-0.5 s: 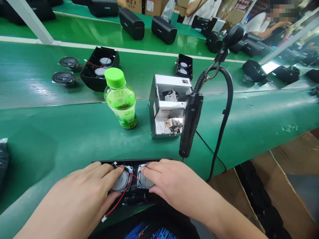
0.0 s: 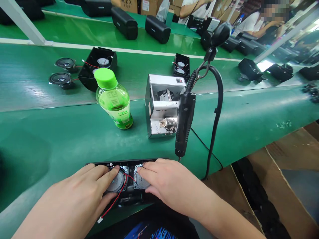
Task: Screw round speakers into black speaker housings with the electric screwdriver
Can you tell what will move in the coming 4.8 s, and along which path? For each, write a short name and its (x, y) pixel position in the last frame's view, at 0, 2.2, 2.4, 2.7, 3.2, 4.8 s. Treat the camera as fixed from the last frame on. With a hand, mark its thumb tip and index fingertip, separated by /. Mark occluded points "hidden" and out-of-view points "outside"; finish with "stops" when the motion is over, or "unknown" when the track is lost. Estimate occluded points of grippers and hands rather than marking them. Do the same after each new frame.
black electric screwdriver: (185, 123) (257, 115) (286, 91) (296, 107) (254, 83) (222, 167)
black speaker housing: (128, 185) (137, 176) (137, 176) (136, 176) (134, 179) (134, 175)
round silver speaker: (116, 180) (126, 175) hidden hidden hidden hidden
round silver speaker: (143, 177) (153, 169) stops
right hand: (142, 192)/(136, 175) (267, 115)/(238, 100) unknown

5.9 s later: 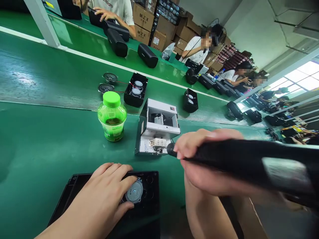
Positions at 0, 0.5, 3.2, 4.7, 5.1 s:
black electric screwdriver: (247, 163) (247, 189) (228, 160) (169, 198) (166, 180)
left hand: (121, 194)/(134, 182) (123, 194)/(135, 183) (93, 223)/(84, 172) (99, 227)/(94, 169) (100, 224)/(93, 168)
right hand: (292, 187)/(215, 144) (184, 190)/(190, 146) (254, 177)/(212, 140) (162, 183)/(137, 178) (166, 214)/(137, 163)

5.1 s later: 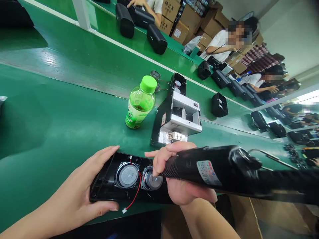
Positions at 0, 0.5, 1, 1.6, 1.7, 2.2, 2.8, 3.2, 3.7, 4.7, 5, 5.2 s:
black electric screwdriver: (204, 169) (290, 164) (275, 184) (214, 215) (212, 215) (201, 210) (211, 213) (148, 202) outside (267, 158) (236, 170) (222, 164)
left hand: (118, 199)/(114, 149) (116, 195)/(111, 149) (117, 197)/(114, 149) (121, 200)/(117, 148) (121, 201)/(117, 148) (120, 200)/(117, 148) (123, 202)/(117, 148) (121, 205)/(116, 150) (114, 188)/(123, 159) (115, 177)/(130, 169) (116, 178)/(129, 172) (116, 178)/(128, 172)

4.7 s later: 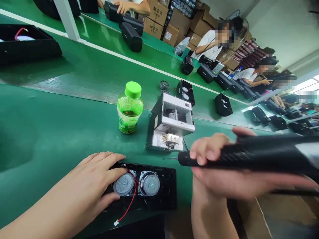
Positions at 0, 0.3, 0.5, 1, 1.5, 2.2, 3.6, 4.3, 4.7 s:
black electric screwdriver: (252, 154) (217, 171) (205, 165) (195, 160) (193, 187) (173, 170) (268, 153) (275, 163) (280, 162)
left hand: (111, 185)/(126, 175) (112, 186)/(125, 178) (112, 186)/(124, 179) (112, 188)/(124, 180) (114, 187)/(124, 179) (114, 186)/(125, 177) (110, 184)/(120, 171) stops
right hand: outside/(231, 128) (257, 201)/(182, 152) (233, 189)/(174, 148) (229, 184)/(168, 147) (203, 224)/(148, 164) (184, 212)/(141, 153) outside/(216, 133) outside/(224, 142) unknown

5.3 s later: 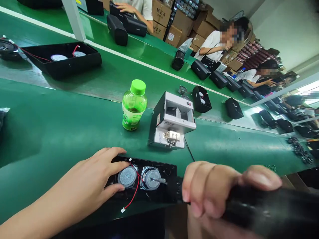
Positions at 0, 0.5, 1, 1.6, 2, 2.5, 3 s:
black electric screwdriver: (259, 209) (194, 212) (182, 206) outside (221, 225) (261, 149) hidden
black speaker housing: (135, 182) (138, 181) (138, 180) (139, 181) (137, 180) (144, 182) (143, 182)
left hand: (115, 179)/(129, 168) (117, 182)/(130, 170) (119, 182)/(130, 172) (119, 183)/(129, 173) (117, 181)/(127, 170) (124, 182)/(132, 172) (122, 200)/(121, 150)
right hand: (291, 215)/(254, 180) (196, 191)/(173, 187) (230, 234)/(163, 179) (159, 215)/(132, 210) unknown

